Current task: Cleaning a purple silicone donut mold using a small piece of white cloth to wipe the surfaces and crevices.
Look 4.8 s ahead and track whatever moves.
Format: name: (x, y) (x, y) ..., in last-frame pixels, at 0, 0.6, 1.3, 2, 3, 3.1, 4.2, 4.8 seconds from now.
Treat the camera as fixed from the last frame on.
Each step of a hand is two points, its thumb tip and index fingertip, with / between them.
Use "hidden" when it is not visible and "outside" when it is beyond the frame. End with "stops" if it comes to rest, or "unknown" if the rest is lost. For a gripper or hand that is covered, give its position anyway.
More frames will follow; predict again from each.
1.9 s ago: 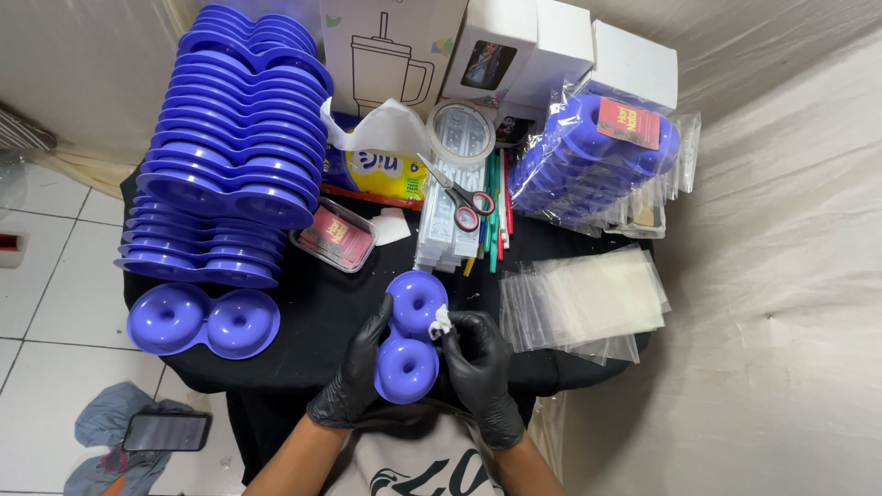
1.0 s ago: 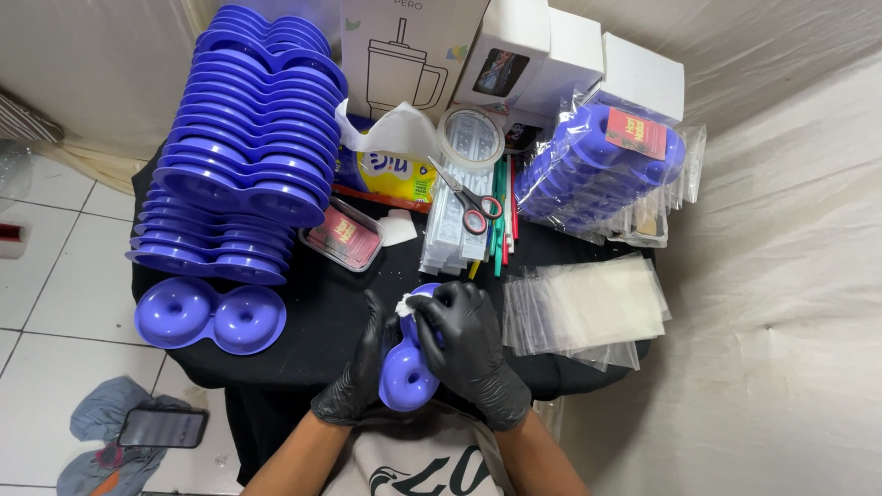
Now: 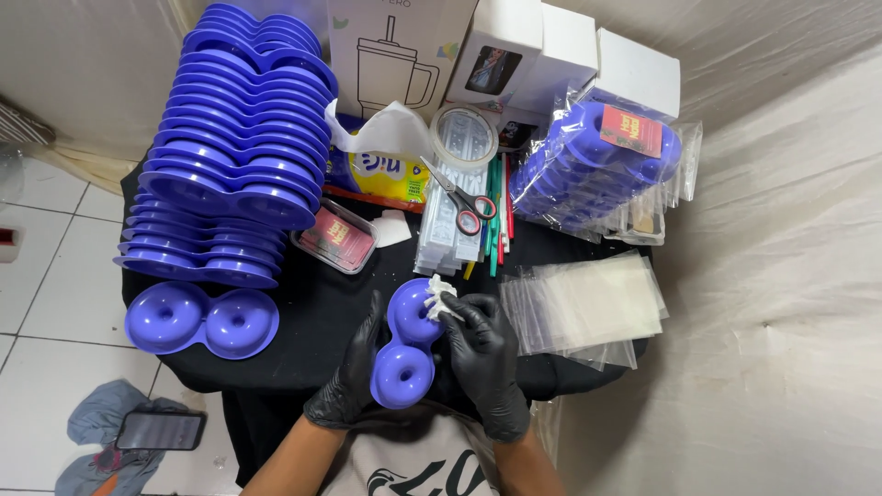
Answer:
small white cloth: (440, 296) (431, 308) (422, 317) (441, 329) (451, 302) (454, 305) (428, 306) (424, 317)
left hand: (378, 294)/(440, 302) (380, 295)/(441, 314) (386, 298)/(432, 314) (403, 297)/(419, 324) (393, 305)/(433, 308) (391, 304)/(425, 303) (384, 302)/(401, 316) (404, 338)/(400, 301)
right hand: (444, 314)/(447, 295) (437, 320)/(442, 297) (425, 323)/(426, 309) (439, 317)/(436, 320) (461, 315)/(461, 308) (459, 320)/(461, 315) (422, 322)/(421, 316) (426, 328)/(428, 305)

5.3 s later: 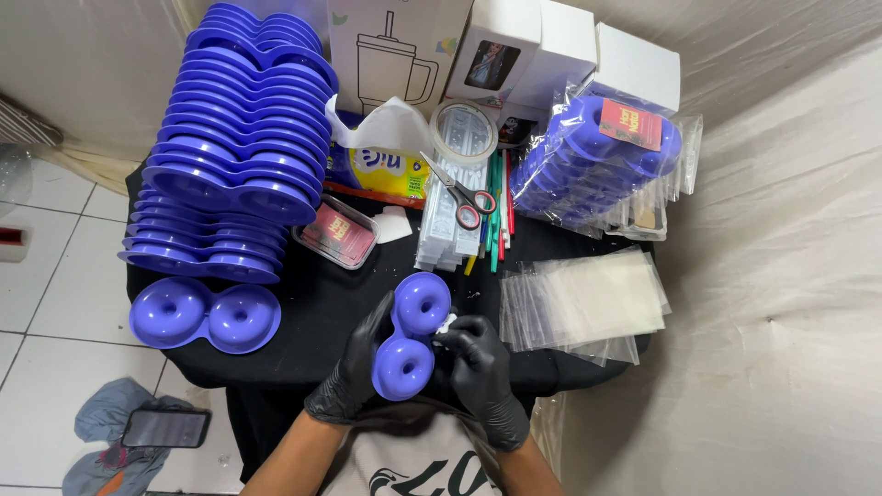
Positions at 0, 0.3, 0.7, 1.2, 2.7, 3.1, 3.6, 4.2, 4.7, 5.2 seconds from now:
small white cloth: (445, 325) (464, 311) (441, 300) (454, 304) (423, 292) (423, 334) (422, 314) (439, 339) (426, 346) (410, 372)
left hand: (386, 300)/(412, 293) (388, 293)/(419, 296) (393, 297)/(418, 318) (390, 309)/(414, 298) (374, 291)/(429, 317) (368, 292)/(425, 317) (395, 295)/(431, 304) (389, 312)/(400, 294) (405, 304)/(429, 296) (390, 292)/(429, 310)
right hand: (462, 342)/(439, 338) (470, 317)/(469, 309) (449, 306)/(453, 292) (469, 309)/(457, 296) (426, 315)/(421, 300) (433, 345)/(425, 340) (430, 329)/(421, 317) (436, 352)/(435, 337) (433, 358)/(431, 342) (429, 395)/(405, 387)

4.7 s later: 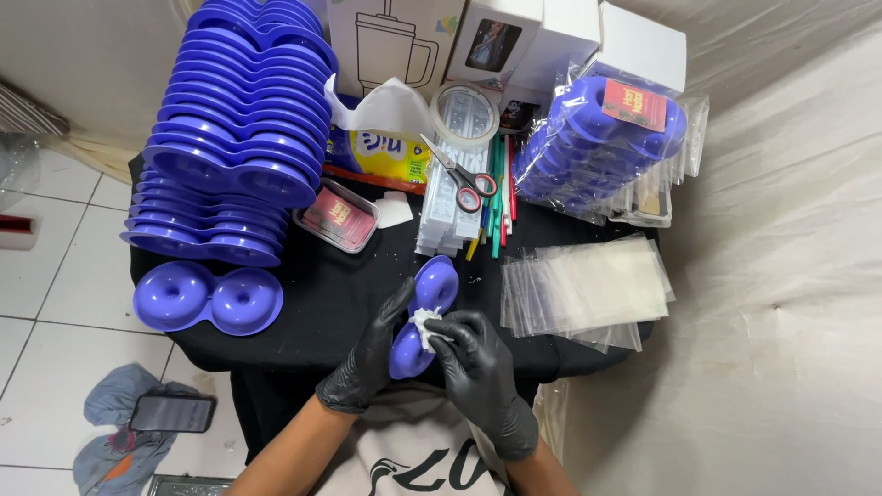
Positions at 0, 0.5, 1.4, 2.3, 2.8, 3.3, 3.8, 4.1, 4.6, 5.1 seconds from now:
purple double donut mold: (422, 317) (418, 313) (423, 324) (423, 311) (423, 305) (409, 305) (402, 301) (408, 304) (394, 297) (382, 304)
small white cloth: (426, 327) (409, 352) (453, 321) (411, 334) (481, 322) (480, 307) (430, 321) (435, 337) (477, 296) (455, 324)
left hand: (406, 287)/(431, 280) (390, 273)/(429, 292) (384, 272)/(454, 280) (397, 270)/(450, 300) (388, 292)/(409, 251) (359, 290)/(433, 275) (351, 283)/(426, 273) (359, 289)/(440, 281) (335, 274)/(400, 253) (330, 281)/(368, 268)
right hand: (433, 338)/(431, 322) (428, 375)/(405, 366) (460, 335)/(451, 328) (427, 359)/(415, 340) (500, 333)/(489, 323) (495, 322)/(488, 312) (440, 345)/(424, 323) (446, 349)/(436, 343) (495, 308)/(492, 293) (516, 316)/(496, 290)

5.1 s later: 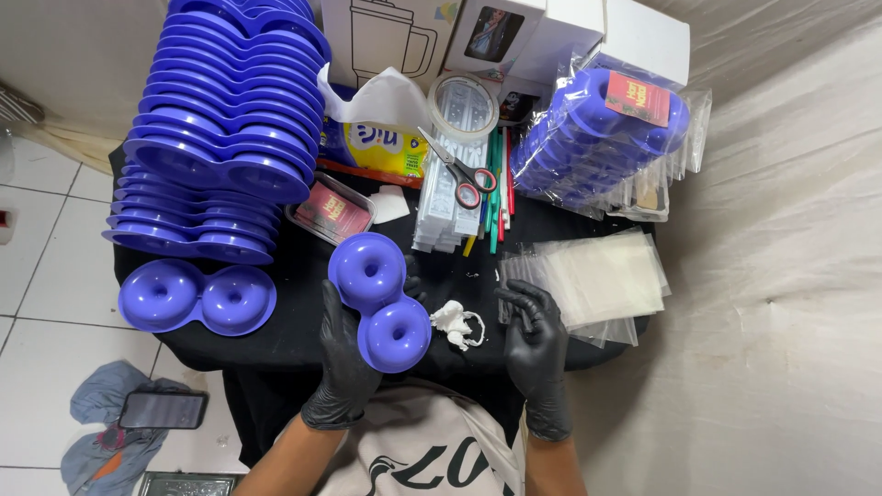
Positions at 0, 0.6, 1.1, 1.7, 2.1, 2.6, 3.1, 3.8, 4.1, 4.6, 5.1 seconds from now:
purple double donut mold: (380, 306) (383, 308) (417, 331) (427, 344) (428, 336) (466, 313) (475, 301) (429, 329) (423, 333) (421, 331) (426, 343)
small white cloth: (453, 324) (449, 325) (453, 309) (446, 289) (431, 319) (476, 299) (490, 287) (454, 295) (442, 308) (476, 301) (465, 293)
left hand: (326, 282)/(366, 268) (334, 290)/(370, 276) (376, 299)/(440, 299) (416, 306)/(463, 300) (417, 335)/(417, 296) (459, 286)/(486, 269) (469, 270)/(501, 248) (409, 297)/(435, 291) (388, 297)/(418, 310) (379, 295)/(421, 309) (403, 310)/(442, 323)
right hand: (515, 316)/(496, 290) (453, 327)/(460, 309) (465, 313)/(462, 297) (457, 304)/(456, 283) (452, 342)/(419, 326) (483, 320)/(487, 301) (494, 301)/(504, 290) (450, 307)/(463, 296) (438, 322)/(438, 305) (484, 305)/(480, 301) (472, 307)/(470, 292)

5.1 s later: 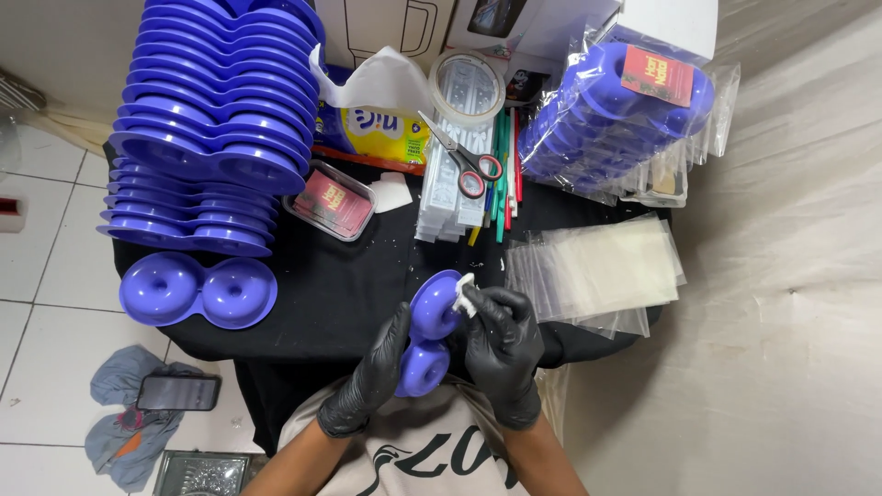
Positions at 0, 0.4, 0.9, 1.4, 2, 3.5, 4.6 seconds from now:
small white cloth: (464, 293) (475, 294) (431, 319) (469, 302) (455, 312) (476, 334) (436, 304)
left hand: (404, 305)/(444, 317) (420, 315)/(445, 302) (431, 325)/(440, 288) (405, 290)/(451, 292) (428, 305)/(443, 288) (400, 303)/(455, 304) (408, 286)/(453, 303)
right hand: (473, 305)/(471, 290) (477, 294)/(475, 289) (455, 335)/(427, 312) (477, 314)/(483, 302) (461, 308)/(462, 305) (485, 332)/(478, 327) (445, 318)/(433, 296)

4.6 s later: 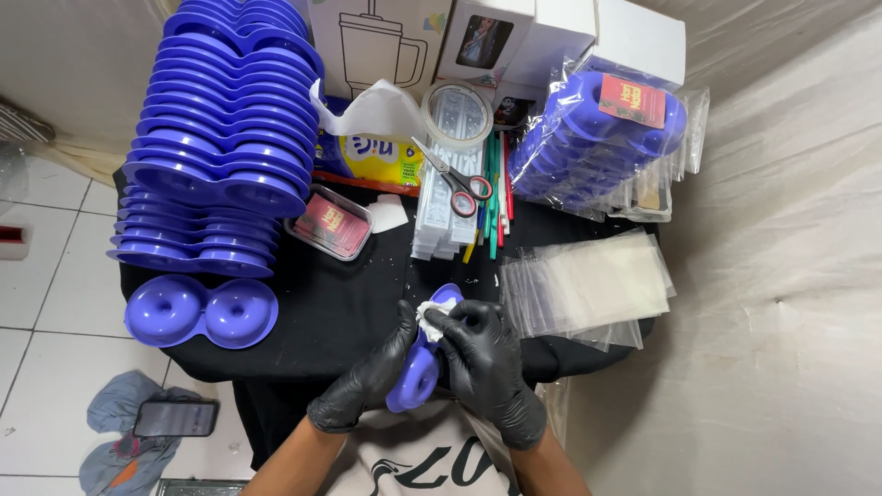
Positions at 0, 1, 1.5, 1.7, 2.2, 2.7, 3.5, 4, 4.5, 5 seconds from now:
purple double donut mold: (425, 347) (427, 338) (417, 339) (418, 337) (431, 360) (431, 338) (427, 355) (410, 383) (461, 306) (420, 278)
small white cloth: (433, 318) (453, 307) (460, 299) (430, 299) (448, 319) (463, 336) (480, 322) (466, 339) (509, 322) (461, 330)
left hand: (405, 302)/(449, 319) (409, 309)/(424, 340) (393, 304)/(442, 313) (393, 302)/(438, 299) (456, 359)/(421, 278) (443, 331)/(401, 274) (440, 368)/(427, 292) (421, 395)/(437, 315) (368, 289)/(405, 255) (405, 311)/(403, 290)
right hand: (442, 333)/(430, 311) (446, 327)/(451, 305) (468, 305)/(463, 303) (441, 323)/(437, 299) (460, 343)/(459, 331) (458, 346)/(465, 328) (477, 321)/(480, 317) (456, 339)/(463, 332) (508, 314)/(503, 314) (462, 324)/(462, 326)

